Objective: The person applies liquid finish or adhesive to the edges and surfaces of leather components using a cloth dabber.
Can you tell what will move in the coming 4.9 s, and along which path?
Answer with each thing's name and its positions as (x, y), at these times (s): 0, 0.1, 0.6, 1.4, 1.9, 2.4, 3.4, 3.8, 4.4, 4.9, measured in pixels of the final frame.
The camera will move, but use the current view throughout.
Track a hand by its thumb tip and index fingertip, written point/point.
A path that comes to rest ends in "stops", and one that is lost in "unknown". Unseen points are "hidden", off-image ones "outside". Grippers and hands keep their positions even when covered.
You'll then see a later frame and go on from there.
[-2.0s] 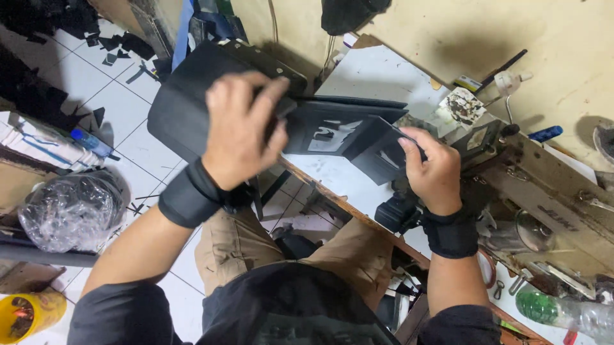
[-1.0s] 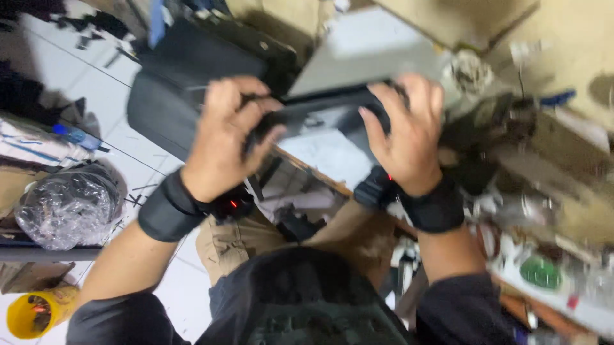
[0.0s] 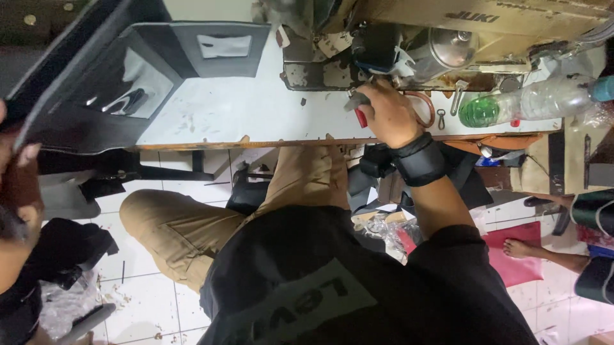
black leather wallet: (101, 86) (96, 82) (70, 73) (73, 97) (51, 86) (64, 85) (83, 97) (76, 90) (79, 83) (70, 79)
small folded reddish sandpaper pad: hidden hidden hidden hidden (276, 41) (214, 26) (108, 58) (116, 8) (104, 110) (103, 95)
left hand: (32, 167)/(23, 146) (25, 172)/(16, 149) outside (47, 161)/(44, 131) (25, 147)/outside (48, 167)/(46, 101) (63, 161)/(64, 108) (65, 157)/(67, 111) (74, 160)/(68, 123) (81, 157)/(69, 125)
right hand: (362, 109)/(361, 90) (361, 107)/(359, 91) (301, 120)/(295, 98) (271, 64)/(275, 45) (288, 47)/(280, 21) (234, 50)/outside (141, 61)/(95, 35) (139, 69)/(97, 47) (139, 106)/(95, 90) (142, 101)/(97, 88)

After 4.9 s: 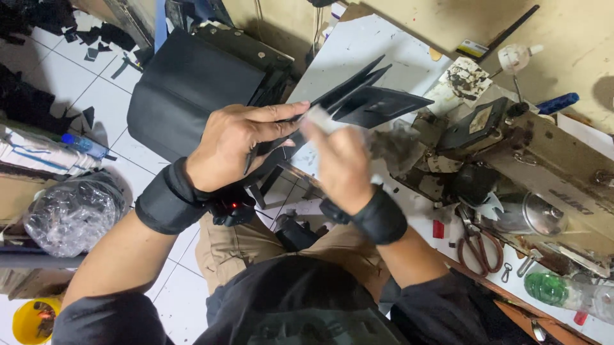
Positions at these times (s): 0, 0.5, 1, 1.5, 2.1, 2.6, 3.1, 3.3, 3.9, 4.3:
black leather wallet: (321, 103) (316, 117) (301, 126) (311, 116) (330, 107) (321, 121) (321, 124) (323, 125) (325, 125) (312, 124)
small folded reddish sandpaper pad: (318, 118) (306, 137) (323, 121) (311, 128) (317, 118) (338, 101) (349, 104) (374, 92) (350, 106) (314, 136)
left hand: (283, 145)/(298, 126) (290, 147)/(295, 133) (284, 143)/(296, 126) (284, 143)/(294, 129) (285, 141)/(294, 126) (284, 144)/(293, 129) (287, 151)/(298, 135) (288, 153)/(299, 138) (293, 148)/(306, 133) (290, 156)/(298, 138)
right hand: (331, 133)/(322, 114) (324, 147)/(307, 127) (333, 140)/(316, 117) (329, 140)/(311, 119) (340, 137)/(325, 111) (357, 124)/(349, 95) (366, 121)/(361, 94) (364, 122)/(359, 99) (346, 139)/(337, 114) (325, 149)/(313, 131)

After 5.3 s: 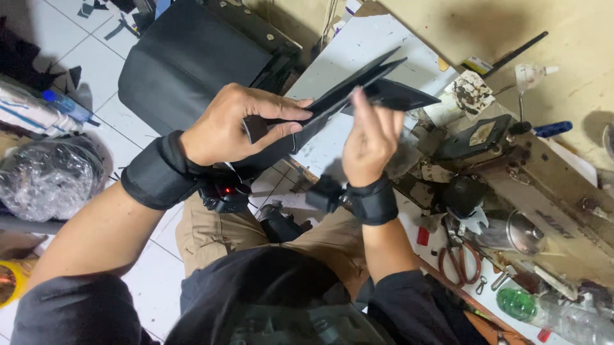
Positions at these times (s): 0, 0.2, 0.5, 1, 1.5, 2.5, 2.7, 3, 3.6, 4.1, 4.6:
black leather wallet: (324, 107) (323, 110) (329, 107) (324, 107) (323, 108) (318, 109) (311, 110) (315, 106) (311, 108) (320, 100) (319, 105)
small folded reddish sandpaper pad: (358, 95) (335, 106) (355, 82) (344, 88) (340, 92) (310, 122) (320, 113) (310, 119) (324, 108) (309, 115) (348, 75)
left hand: (295, 132)/(308, 116) (293, 128)/(307, 112) (292, 124)/(306, 113) (288, 122)/(305, 108) (290, 125)/(304, 110) (295, 132)/(303, 114) (296, 131)/(304, 112) (295, 128)/(304, 109) (294, 127)/(302, 110) (293, 123)/(303, 106) (290, 117)/(303, 103)
right hand: (353, 121)/(344, 99) (350, 114)/(343, 92) (354, 104)/(350, 80) (359, 100)/(357, 72) (349, 105)/(347, 82) (327, 133)/(313, 117) (328, 131)/(311, 114) (328, 127)/(317, 109) (328, 129)/(318, 108) (322, 125)/(310, 108) (350, 103)/(339, 78)

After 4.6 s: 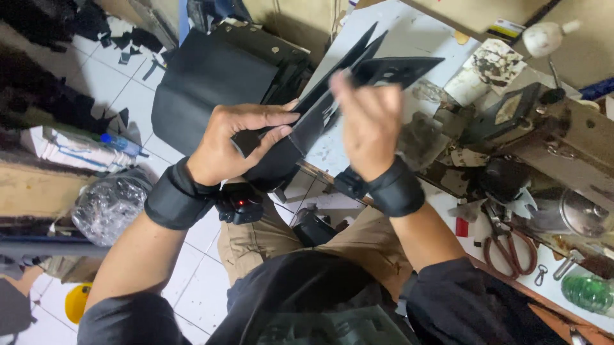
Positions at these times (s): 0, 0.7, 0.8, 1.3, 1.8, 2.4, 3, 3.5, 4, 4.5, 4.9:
black leather wallet: (312, 115) (311, 102) (311, 106) (304, 108) (308, 109) (325, 113) (327, 114) (326, 115) (325, 112) (327, 113) (333, 112)
small folded reddish sandpaper pad: (340, 80) (395, 46) (378, 52) (366, 47) (360, 59) (408, 55) (403, 60) (388, 65) (379, 61) (380, 62) (401, 46)
left hand: (284, 132)/(295, 116) (263, 125)/(273, 109) (256, 126)/(268, 108) (266, 128)/(275, 111) (272, 127)/(281, 111) (285, 137)/(294, 121) (289, 137)/(298, 122) (285, 137)/(295, 121) (285, 134)/(292, 119) (284, 138)/(292, 124) (286, 139)/(296, 125)
right hand: (347, 107)/(331, 84) (383, 72)/(383, 46) (380, 73)/(379, 47) (351, 85)/(338, 64) (370, 75)/(358, 49) (411, 76)/(398, 53) (407, 79)/(400, 58) (399, 85)/(391, 58) (388, 77)/(385, 52) (392, 79)/(389, 54) (385, 76)/(385, 48)

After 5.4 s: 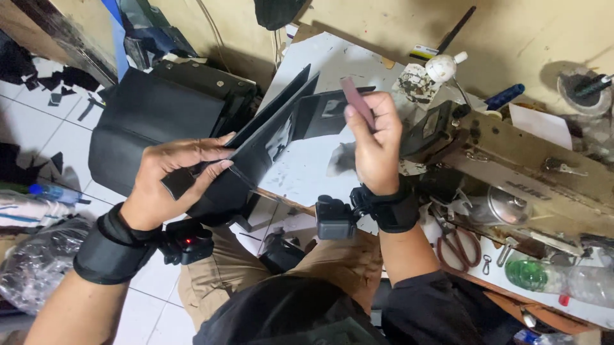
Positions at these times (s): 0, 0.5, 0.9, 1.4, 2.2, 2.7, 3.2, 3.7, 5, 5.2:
black leather wallet: (264, 139) (259, 150) (249, 158) (266, 121) (256, 148) (260, 150) (256, 147) (259, 132) (267, 137) (267, 139)
small folded reddish sandpaper pad: (357, 102) (309, 87) (267, 124) (246, 128) (255, 121) (290, 100) (293, 97) (254, 140) (282, 96) (293, 92)
left hand: (221, 167)/(229, 154) (224, 176)/(232, 161) (231, 174)/(237, 159) (228, 165)/(233, 152) (227, 169)/(235, 158) (231, 172)/(238, 159) (234, 172)/(237, 159) (239, 170)/(237, 158) (237, 160)/(239, 148) (233, 161)/(236, 151)
right hand: (345, 111)/(350, 109) (302, 116)/(296, 92) (283, 133)/(275, 122) (277, 132)/(257, 116) (283, 132)/(263, 116) (290, 126)/(275, 107) (292, 129)/(270, 111) (276, 148)/(260, 135) (293, 120)/(273, 103) (299, 119)/(279, 105)

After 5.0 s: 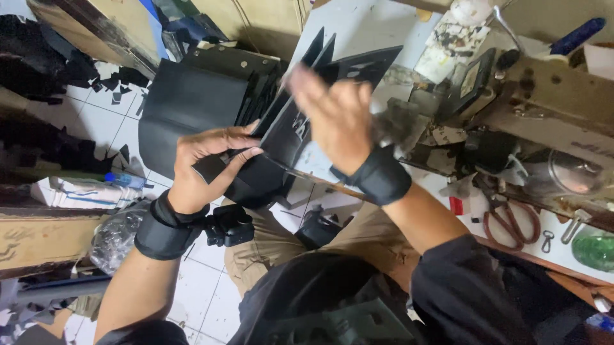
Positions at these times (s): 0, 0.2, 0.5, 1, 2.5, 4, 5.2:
black leather wallet: (283, 125) (282, 126) (273, 138) (270, 135) (295, 127) (308, 118) (287, 138)
small folded reddish sandpaper pad: (297, 79) (310, 73) (310, 77) (283, 105) (333, 76) (353, 105) (353, 87)
left hand: (253, 150)/(254, 138) (250, 151)/(251, 141) (251, 156)/(252, 147) (256, 160)/(258, 142) (268, 159)/(270, 144) (290, 145)/(290, 87) (244, 45)/(226, 40)
right hand: (311, 103)/(288, 87) (318, 102)/(295, 89) (315, 105)/(293, 90) (311, 112)/(290, 97) (354, 88)/(340, 70) (313, 137)/(345, 79) (343, 107)/(350, 48)

